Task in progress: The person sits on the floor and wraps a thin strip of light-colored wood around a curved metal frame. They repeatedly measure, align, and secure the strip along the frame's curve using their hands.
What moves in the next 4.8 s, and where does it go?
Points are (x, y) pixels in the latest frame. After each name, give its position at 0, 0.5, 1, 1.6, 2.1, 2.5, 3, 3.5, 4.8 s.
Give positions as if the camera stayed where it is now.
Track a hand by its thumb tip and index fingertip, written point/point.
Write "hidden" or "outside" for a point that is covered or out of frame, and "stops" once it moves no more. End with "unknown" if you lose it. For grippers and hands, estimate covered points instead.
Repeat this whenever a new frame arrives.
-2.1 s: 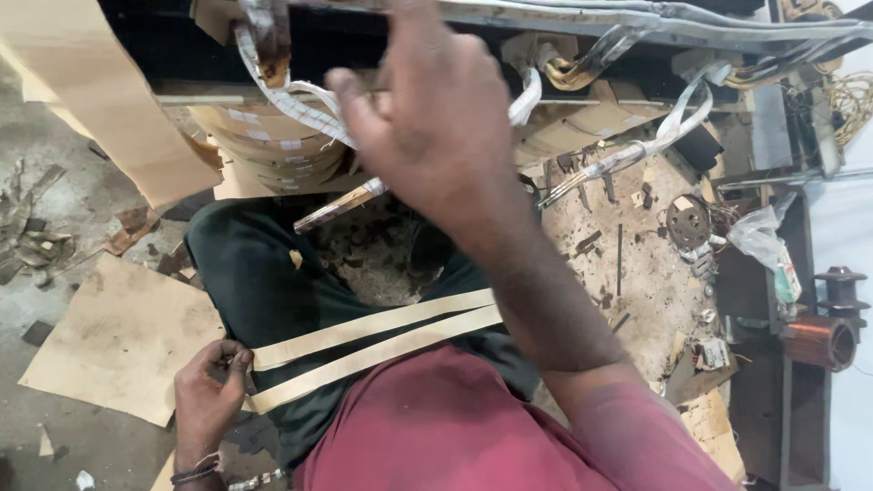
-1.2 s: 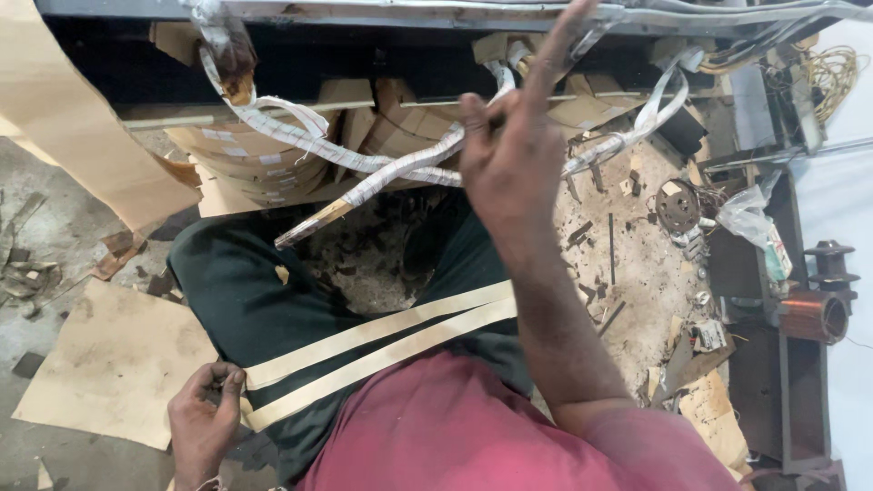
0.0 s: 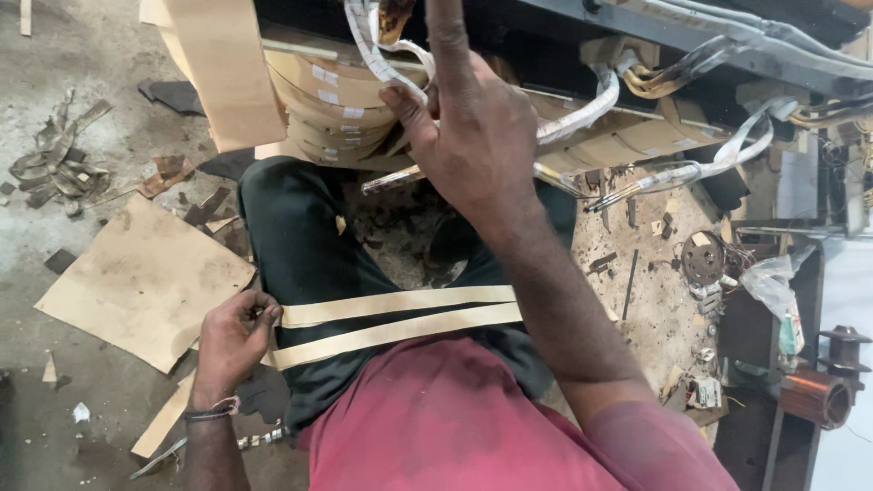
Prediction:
long tan paper strip: (412, 299) (412, 299) (390, 283) (448, 259) (447, 282) (399, 208) (440, 49) (423, 37) (402, 134)
left hand: (275, 309)/(272, 306) (274, 309)/(266, 304) (301, 283)/(293, 275) (374, 228)/(354, 212) (345, 263)/(338, 248) (341, 179)/(332, 156) (343, 53)/(330, 49) unknown
right hand: (396, 95)/outside (394, 80)/outside (343, 285)/(335, 227) (406, 169)/(425, 91) (362, 117)/(404, 27) (392, 198)/(400, 165) (458, 27)/(472, 26) (435, 22)/(450, 1) (393, 166)/(416, 161)

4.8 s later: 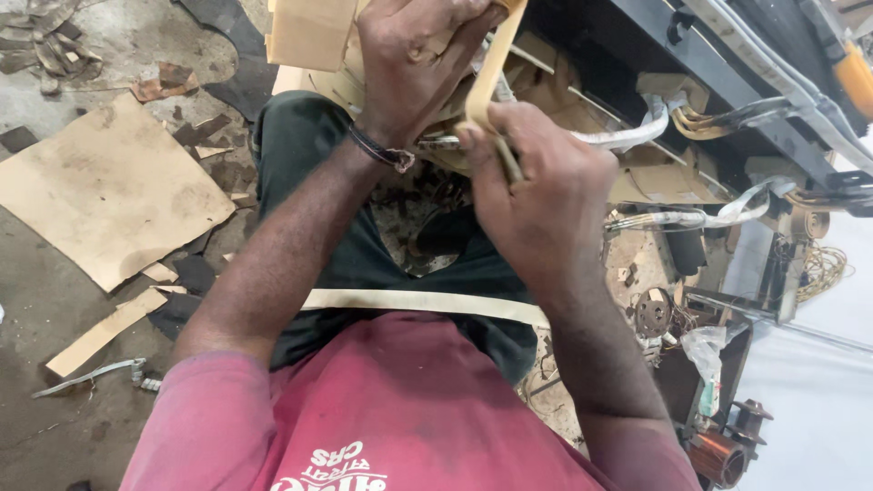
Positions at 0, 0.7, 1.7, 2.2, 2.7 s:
long tan paper strip: (480, 102) (376, 171) (531, 50) outside (665, 75)
left hand: (504, 17)/(488, 8) (495, 10)/outside (520, 1)/outside outside (502, 4)/(493, 20)
right hand: (470, 128)/(490, 130) (487, 36)/(510, 8) unknown

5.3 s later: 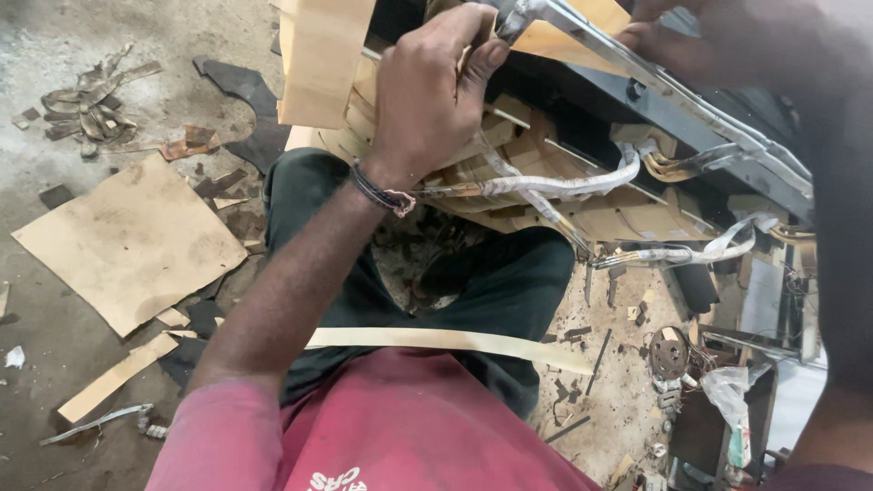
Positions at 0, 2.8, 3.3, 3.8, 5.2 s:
long tan paper strip: (587, 38) outside (660, 105) (577, 144) outside
left hand: (509, 43)/(497, 22) outside/(519, 31) (511, 27)/(508, 52) (494, 39)/(483, 77) outside/(520, 1)

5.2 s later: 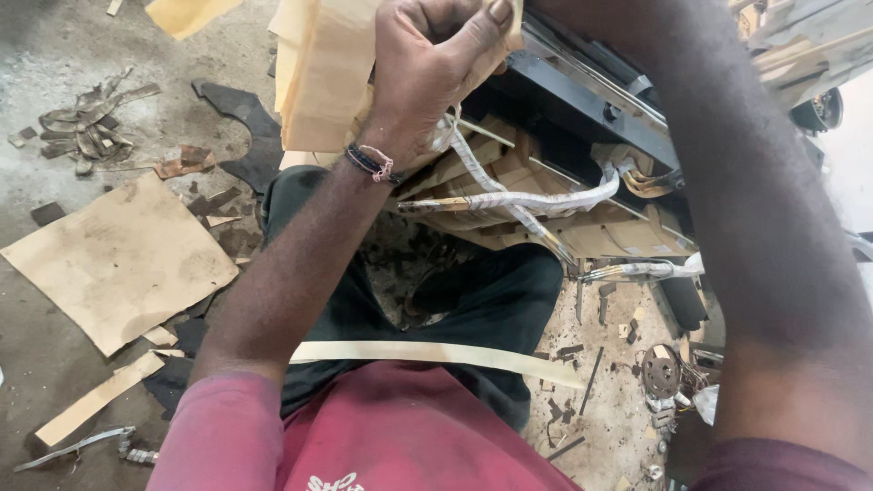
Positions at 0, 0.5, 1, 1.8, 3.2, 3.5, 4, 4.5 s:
long tan paper strip: (510, 34) (525, 61) (564, 99) (529, 156) (538, 248) (516, 238) (406, 159) (476, 132)
left hand: (499, 8)/(499, 35) (504, 39)/(493, 41) (510, 40)/(497, 52) (472, 53)/(476, 59) (506, 51)/(505, 51) (504, 60)/(514, 42) (503, 59)/(485, 67) (492, 55)/(474, 52)

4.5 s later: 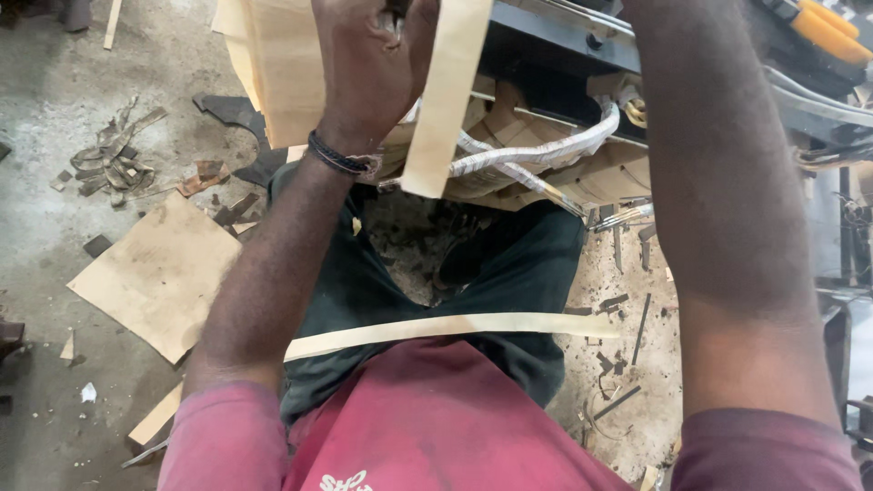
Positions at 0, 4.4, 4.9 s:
long tan paper strip: (447, 89) (496, 50) (518, 161)
left hand: outside/(426, 1) (474, 2)/outside (457, 15)/(477, 17)
right hand: (541, 22)/(577, 2) (506, 68)/(507, 78) (543, 157)/(520, 173)

